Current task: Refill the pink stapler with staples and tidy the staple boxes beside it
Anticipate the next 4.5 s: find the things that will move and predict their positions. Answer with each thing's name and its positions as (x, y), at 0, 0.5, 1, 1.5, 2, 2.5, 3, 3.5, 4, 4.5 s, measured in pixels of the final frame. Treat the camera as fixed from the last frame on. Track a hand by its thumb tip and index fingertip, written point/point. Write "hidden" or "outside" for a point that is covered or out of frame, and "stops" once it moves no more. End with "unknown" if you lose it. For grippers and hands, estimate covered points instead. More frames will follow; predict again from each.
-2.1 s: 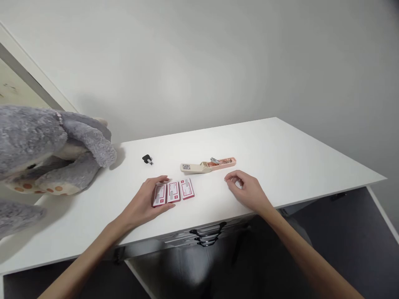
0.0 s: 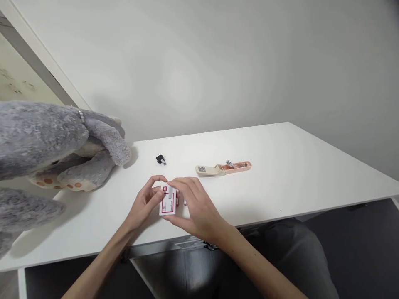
red and white staple box: (168, 200) (161, 201) (161, 205) (169, 191) (168, 186) (171, 185) (172, 186) (173, 187) (170, 183) (173, 190)
small silver staple strip: hidden hidden hidden hidden hidden hidden (190, 189) (191, 191) (208, 194) hidden
left hand: (164, 191)/(166, 184) (160, 189)/(175, 182) (160, 190)/(174, 184) (163, 188)/(165, 175) (164, 184)/(164, 176) (167, 187)/(164, 177) (168, 189)/(164, 178) (170, 191)/(165, 179) (164, 185)/(161, 174) (168, 191)/(167, 176)
right hand: (165, 216)/(164, 185) (159, 218)/(165, 183) (159, 226)/(161, 187) (170, 201)/(176, 186) (179, 198)/(187, 184) (190, 194)/(188, 187) (195, 189)/(195, 189) (195, 189)/(195, 193) (212, 191)/(212, 195) (192, 190)/(196, 201)

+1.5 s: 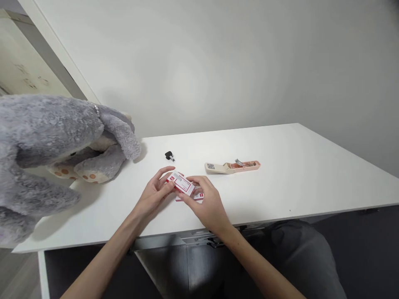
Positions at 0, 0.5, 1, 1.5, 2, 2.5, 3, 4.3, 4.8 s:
red and white staple box: (181, 184) (180, 179) (183, 178) (184, 180) (185, 179) (182, 176) (184, 182) (169, 169) (168, 169)
small silver staple strip: hidden hidden hidden (201, 183) (201, 185) (217, 190) hidden (215, 188) (215, 188)
left hand: (175, 180)/(175, 169) (176, 177)/(174, 170) (179, 180)/(175, 170) (180, 182)/(175, 171) (182, 184)/(176, 172) (176, 178)/(172, 168) (179, 183)/(177, 170) (165, 161)/(157, 152) (169, 173)/(160, 158)
right hand: (181, 194)/(186, 180) (189, 191)/(196, 178) (200, 188)/(198, 181) (205, 183)/(204, 183) (204, 183)/(204, 188) (220, 187)/(221, 191) (203, 184)/(206, 195) (237, 177)/(236, 188) (236, 179)/(236, 188)

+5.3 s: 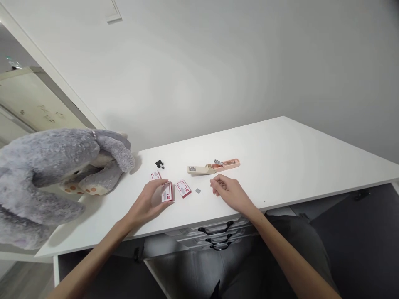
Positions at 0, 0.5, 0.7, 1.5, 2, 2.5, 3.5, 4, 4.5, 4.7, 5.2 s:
red and white staple box: (167, 193) (205, 182) (209, 174) (192, 162) (203, 170) (203, 168) (208, 177) (147, 175) (145, 180) (144, 182) (142, 187)
red and white staple box: (183, 189) (183, 189) (183, 189) (183, 189) (183, 189) (183, 189) (183, 189) (183, 189) (183, 189) (183, 189) (169, 177)
left hand: (170, 201)/(168, 182) (213, 196)/(207, 169) (210, 178)/(211, 165) (188, 158)/(188, 158) (201, 172)/(197, 167) (199, 169)/(198, 158) (202, 176)/(205, 166) (144, 171)/(147, 167) unknown
right hand: (211, 181)/(213, 188) (207, 184)/(207, 189) (212, 178)/(209, 183) (210, 179)/(210, 180) (211, 179)/(210, 174) (212, 175)/(213, 171) (209, 179)/(213, 177) (205, 186)/(206, 186) (199, 189)/(201, 188) (199, 190)/(201, 186) (201, 187)/(201, 187)

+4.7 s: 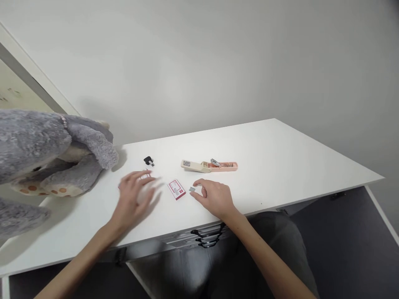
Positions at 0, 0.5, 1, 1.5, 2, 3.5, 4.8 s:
pink and cream stapler: (209, 166) (209, 166) (209, 166) (209, 166) (203, 163) (204, 159) (209, 164)
red and white staple box: (176, 189) (161, 177) (159, 174) stops
small silver staple strip: (192, 189) (194, 189) (202, 175) (200, 175) (218, 157) hidden hidden
left hand: (152, 189)/(154, 181) (161, 186)/(169, 175) (199, 177)/(201, 178) (202, 174)/(202, 180) (186, 163)/(182, 155) (183, 160)/(183, 157) (195, 165)/(201, 164)
right hand: (194, 192)/(195, 188) (196, 189)/(196, 189) (203, 177)/(201, 180) (203, 178)/(202, 176) (220, 159)/(220, 159) (231, 153)/(231, 147) (222, 159)/(220, 155)

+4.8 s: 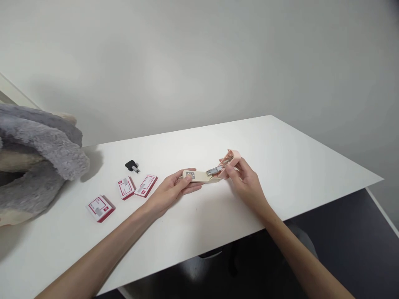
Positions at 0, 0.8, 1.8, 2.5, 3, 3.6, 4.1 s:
pink and cream stapler: (213, 173) (210, 175) (207, 176) (204, 179) (207, 178) (211, 174) (212, 172)
left hand: (194, 174)/(200, 171) (198, 177)/(204, 175) (201, 184)/(204, 176) (199, 177)/(201, 175) (193, 170)/(202, 176) (192, 172)/(193, 168) (192, 176)/(194, 174)
right hand: (228, 166)/(223, 159) (219, 174)/(215, 166) (216, 176)/(210, 168) (210, 184)/(203, 171) (210, 185)/(204, 170) (214, 181)/(215, 171) (215, 178)/(216, 169)

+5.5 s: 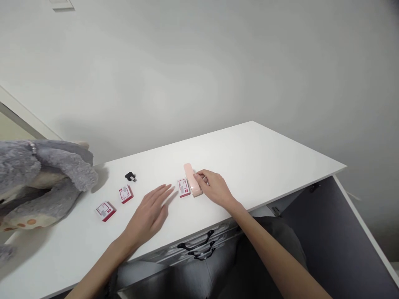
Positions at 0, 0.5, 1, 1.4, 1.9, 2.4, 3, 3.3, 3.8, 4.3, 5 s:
red and white staple box: (106, 211) (129, 205) (151, 200) (156, 197) (158, 198) (160, 199) (160, 202) (159, 203) (162, 189) (165, 172) (167, 170)
red and white staple box: (126, 194) (127, 195) (160, 193) (169, 188) (183, 186) stops
left hand: (164, 207)/(175, 190) (125, 207)/(124, 191) (160, 202)/(160, 187) (168, 198)/(164, 182) (183, 197)/(178, 177) (159, 181)/(162, 180) (160, 180)/(159, 190) (159, 181)/(161, 191) (159, 167)/(165, 184) (158, 162)/(164, 168) (168, 168)/(170, 165)

